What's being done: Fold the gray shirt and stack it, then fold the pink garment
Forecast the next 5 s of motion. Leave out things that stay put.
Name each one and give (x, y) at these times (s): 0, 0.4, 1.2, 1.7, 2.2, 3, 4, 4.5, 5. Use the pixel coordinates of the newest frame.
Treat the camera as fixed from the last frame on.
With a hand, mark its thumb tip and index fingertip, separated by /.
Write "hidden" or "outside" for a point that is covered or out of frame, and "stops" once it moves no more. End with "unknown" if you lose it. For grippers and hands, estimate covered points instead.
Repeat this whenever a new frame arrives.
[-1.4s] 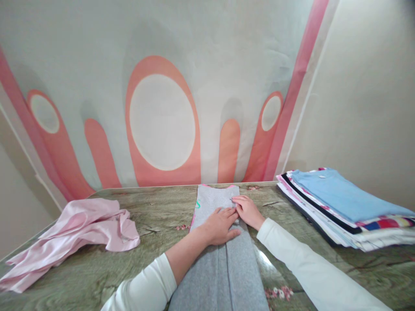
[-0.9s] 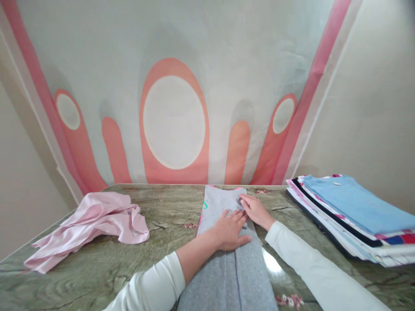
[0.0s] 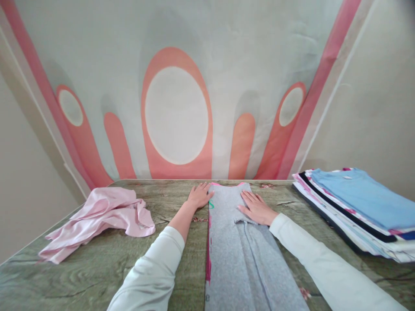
gray printed T-shirt: (239, 240) (239, 241) (241, 251) (248, 257) (244, 257) (245, 256) (245, 257) (240, 221) (238, 224)
left hand: (214, 193)/(212, 186) (211, 185)/(207, 186) (237, 235)/(238, 217) (249, 291)/(250, 256) (223, 253)/(225, 230) (224, 259)/(225, 240) (227, 258)/(230, 235) (221, 213)/(226, 205) (210, 283)/(218, 267)
right hand: (239, 207)/(241, 194) (239, 207)/(241, 194) (240, 207)/(241, 193) (248, 202)/(245, 193) (238, 247)/(237, 242) (242, 260)/(234, 252) (262, 254)/(252, 235) (250, 216)/(248, 203) (256, 240)/(245, 228)

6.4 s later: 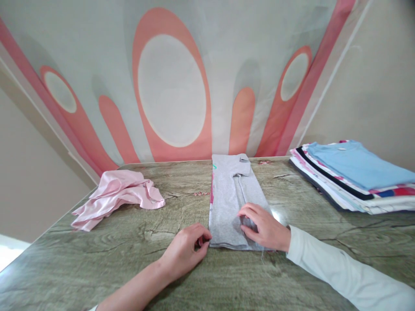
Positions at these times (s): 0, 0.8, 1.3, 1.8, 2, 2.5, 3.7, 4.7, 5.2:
gray printed T-shirt: (234, 195) (234, 194) (233, 195) (231, 213) (230, 216) (230, 215) (229, 210) (224, 180) (226, 183)
left hand: (205, 243)/(211, 244) (204, 243)/(207, 247) (212, 253)/(213, 241) (221, 294)/(226, 282) (218, 259)/(227, 249) (244, 202)/(245, 186) (214, 267)/(230, 270) (209, 161)/(211, 162) (207, 173)/(206, 160)
right hand: (246, 227)/(239, 220) (245, 228)/(238, 221) (242, 232)/(234, 219) (255, 286)/(233, 234) (264, 272)/(238, 238) (298, 248)/(266, 238) (279, 247)/(258, 243) (240, 170)/(239, 167) (243, 171)/(243, 167)

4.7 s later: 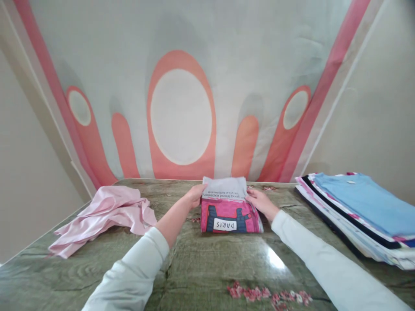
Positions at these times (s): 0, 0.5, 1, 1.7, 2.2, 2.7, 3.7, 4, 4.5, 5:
gray printed T-shirt: (227, 207) (229, 210) (228, 208) (229, 207) (233, 201) (233, 199) (234, 199) (235, 201) stops
left hand: (213, 185)/(215, 186) (209, 196)/(209, 182) (208, 197)/(210, 189) (253, 242)/(252, 223) (224, 218)/(226, 208) (222, 219)/(228, 209) (208, 216)/(217, 208) (209, 217)/(218, 209) (209, 220)/(216, 214) (223, 226)/(223, 208)
right hand: (245, 198)/(244, 193) (248, 198)/(248, 193) (248, 198)/(247, 194) (242, 205)/(238, 200) (258, 198)/(257, 201) (263, 207)/(263, 206) (260, 209)/(259, 202) (262, 212)/(259, 206) (266, 208)/(262, 211) (258, 202)/(261, 207)

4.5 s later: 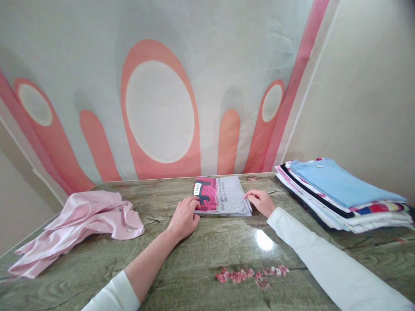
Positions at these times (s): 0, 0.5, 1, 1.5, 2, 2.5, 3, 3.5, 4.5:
gray printed T-shirt: (219, 195) (220, 196) (223, 197) (224, 203) (227, 210) (228, 212) (229, 212) (234, 212) (230, 209)
left hand: (195, 215)/(202, 209) (209, 219)/(208, 202) (214, 199)/(210, 188) (224, 213)/(212, 200) (196, 200)/(197, 189) (198, 199)/(201, 195) (198, 200)/(199, 195) (206, 208)/(206, 203) (211, 234)/(215, 215)
right hand: (249, 197)/(246, 200) (242, 193)/(245, 197) (246, 196)/(249, 198) (239, 189)/(242, 192) (238, 188)/(242, 192) (241, 187)/(240, 189) (220, 207)/(220, 195) (241, 190)/(242, 182) (226, 231)/(225, 211)

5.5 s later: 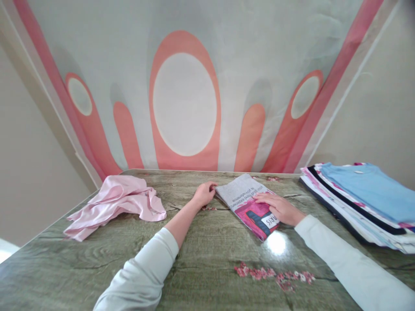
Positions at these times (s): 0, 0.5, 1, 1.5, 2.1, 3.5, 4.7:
gray printed T-shirt: (250, 205) (254, 203) (252, 201) (252, 201) (250, 203) (248, 206) (247, 215)
left hand: (213, 191)/(217, 186) (217, 197)/(226, 190) (219, 191)/(222, 189) (254, 243)/(257, 238) (261, 242)/(256, 243) (259, 243)/(256, 220) (275, 276)/(269, 237)
right hand: (272, 208)/(255, 204) (251, 225)/(241, 209) (269, 233)/(257, 226) (276, 209)/(271, 199) (275, 209)/(269, 198) (264, 254)/(256, 220) (278, 209)/(269, 199)

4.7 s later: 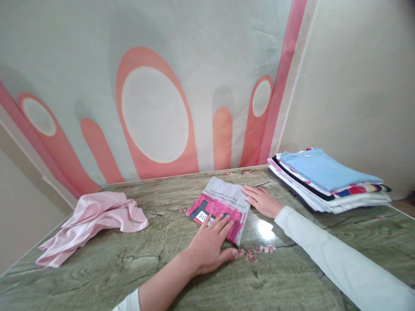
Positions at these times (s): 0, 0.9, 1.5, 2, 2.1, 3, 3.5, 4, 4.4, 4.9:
gray printed T-shirt: (221, 209) (230, 221) (231, 230) (224, 214) (224, 215) (223, 203) (225, 205) (226, 208) (223, 203) (233, 235)
left hand: (239, 255)/(237, 224) (212, 195)/(207, 183) (237, 234)/(238, 200) (243, 228)/(240, 210) (255, 244)/(248, 218) (223, 232)/(223, 232) (223, 245)/(226, 239) (206, 240)/(222, 228) (206, 217)/(212, 211) (200, 188)/(203, 186)
right hand: (248, 199)/(242, 191) (245, 194)/(244, 186) (261, 222)/(268, 222) (261, 196)/(258, 195) (258, 199)/(253, 196) (252, 221)/(249, 223) (259, 228)/(251, 229) (270, 224)/(250, 219) (262, 210)/(253, 204) (250, 184)/(242, 180)

